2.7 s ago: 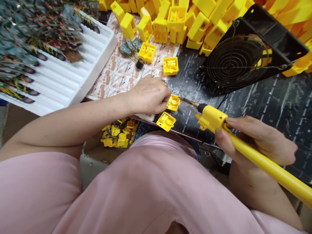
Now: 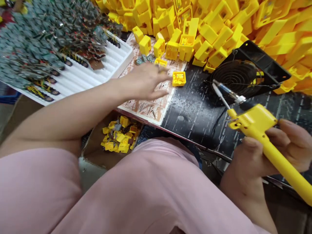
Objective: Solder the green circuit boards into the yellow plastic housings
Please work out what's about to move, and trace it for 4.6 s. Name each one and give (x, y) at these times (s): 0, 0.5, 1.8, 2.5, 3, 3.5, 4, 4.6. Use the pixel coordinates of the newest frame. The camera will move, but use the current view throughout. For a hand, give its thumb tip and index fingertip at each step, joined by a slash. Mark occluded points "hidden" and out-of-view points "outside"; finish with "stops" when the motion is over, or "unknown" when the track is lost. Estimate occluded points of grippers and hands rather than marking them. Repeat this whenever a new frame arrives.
yellow soldering gun: (267, 144) (228, 131) (192, 110) (204, 115) (203, 120) (212, 128) (216, 157) (210, 157)
yellow plastic housing: (179, 79) (184, 110) (181, 106) (178, 108) stops
yellow plastic housing: (161, 64) hidden (175, 117) (171, 118) stops
green circuit board with wires: (141, 60) (141, 60) (139, 66) (147, 85) stops
green circuit board with wires: (149, 58) (149, 58) (143, 54) (156, 106) (160, 110) (156, 116) hidden hidden
left hand: (164, 93)/(167, 85) (178, 112)/(184, 95) (141, 57)/(146, 59) (145, 92)/(150, 94) (164, 101)/(164, 102) (162, 111)/(162, 113) (163, 116)/(161, 118) (164, 115)/(161, 118)
right hand: (234, 137)/(285, 127) (208, 127)/(214, 116) (173, 122)/(178, 108) (178, 125)/(189, 108) (179, 130)/(188, 117) (186, 129)/(191, 121) (201, 151)/(208, 140) (195, 153)/(198, 157)

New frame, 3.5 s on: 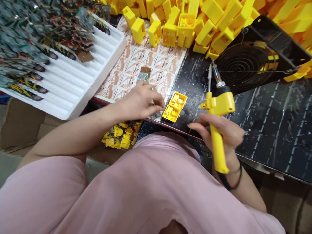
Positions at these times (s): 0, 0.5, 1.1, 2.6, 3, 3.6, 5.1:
yellow soldering gun: (216, 122) (221, 154) (213, 154) (232, 147) (235, 131) (183, 100) (198, 114)
yellow plastic housing: (178, 101) (178, 101) (178, 101) (178, 101) (178, 101) (174, 100) (178, 117)
green circuit board with wires: (155, 112) hidden hidden hidden (155, 115) (151, 112) (142, 105)
left hand: (161, 105)/(161, 108) (162, 111)/(160, 113) (163, 110)/(160, 113) (167, 105)/(164, 107) (164, 95)/(164, 95) (141, 107)/(140, 105) (142, 100)/(142, 101)
right hand: (187, 124)/(193, 115) (204, 147)/(212, 136) (198, 149)/(201, 154) (212, 137)/(213, 136) (211, 134)/(228, 111) (164, 118)/(170, 100) (180, 125)/(182, 111)

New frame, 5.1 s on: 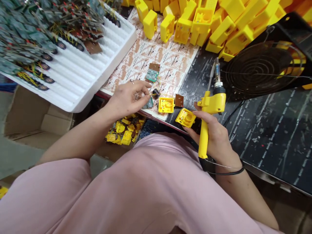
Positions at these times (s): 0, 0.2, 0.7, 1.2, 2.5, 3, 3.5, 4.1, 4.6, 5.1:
yellow soldering gun: (207, 116) (200, 106) (204, 113) (205, 113) (203, 115) (211, 118) (238, 160) (214, 156) (228, 158) (236, 157)
yellow plastic housing: (186, 118) (181, 109) (183, 114) (184, 114) (183, 113) (178, 110) stops
green circuit board with wires: (148, 102) (145, 99) (138, 95) (136, 96) (140, 101) hidden hidden hidden hidden hidden
left hand: (149, 96)/(148, 98) (151, 93)/(154, 88) (143, 95)/(145, 92) (143, 98)/(148, 95) (146, 97)/(149, 94) (166, 104)/(166, 108) (169, 106)/(165, 110) (170, 107)/(164, 110) (170, 106)/(164, 108) (170, 106)/(162, 108)
right hand: (186, 126)/(191, 111) (181, 120)/(185, 104) (184, 123)/(189, 108) (184, 122)/(191, 109) (181, 123)/(191, 108) (185, 122)/(192, 112) (221, 152)/(245, 138) (198, 147)/(203, 152) (208, 145)/(214, 152) (216, 148)/(217, 151)

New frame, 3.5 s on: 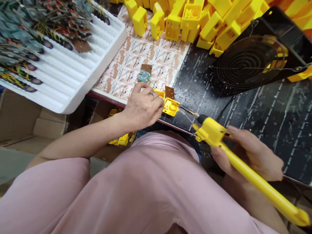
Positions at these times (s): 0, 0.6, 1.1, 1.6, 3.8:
yellow soldering gun: (228, 151) (206, 150) (218, 151) (226, 149) (235, 143)
left hand: (162, 104)/(159, 107) (163, 104)/(158, 108) (163, 103)/(157, 106) (164, 103)/(156, 106) (166, 98)/(160, 102)
right hand: (213, 146)/(233, 130) (192, 142)/(196, 146) (199, 139)/(205, 146) (207, 141)/(209, 145) (211, 130)/(217, 135)

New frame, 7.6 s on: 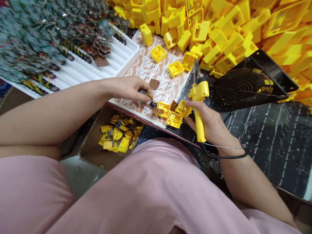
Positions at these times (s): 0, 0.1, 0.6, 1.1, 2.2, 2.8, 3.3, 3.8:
yellow soldering gun: (197, 106) (200, 106) (206, 102) (178, 63) hidden (204, 125) (220, 126) (265, 117)
yellow plastic housing: (176, 68) (176, 68) (176, 68) (173, 70) (172, 99) stops
yellow plastic housing: (184, 109) (185, 109) (190, 106) stops
green circuit board with wires: (145, 95) (144, 94) (152, 85) (147, 88) (141, 106) stops
left hand: (148, 100)/(150, 102) (148, 100)/(151, 100) (148, 86)/(151, 89) (147, 92)/(148, 92) (164, 93)/(164, 94) stops
right hand: (187, 118)/(186, 106) (186, 117)/(186, 105) (190, 114)/(190, 102) (175, 73)/(169, 67) unknown

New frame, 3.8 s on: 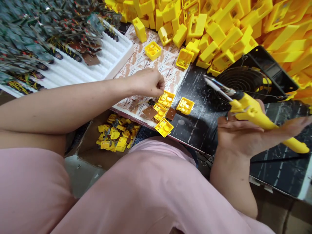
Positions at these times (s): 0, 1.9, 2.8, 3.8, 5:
yellow soldering gun: (261, 119) (238, 117) (202, 129) (219, 125) (268, 155)
left hand: (159, 92)/(159, 93) (161, 90)/(162, 90) (158, 97)/(158, 98) (159, 93)/(162, 91) (169, 99)/(169, 101)
right hand: (295, 121)/(240, 99) (244, 106)/(226, 104) (189, 123)/(193, 126) (198, 130)/(206, 112) (252, 148)/(275, 121)

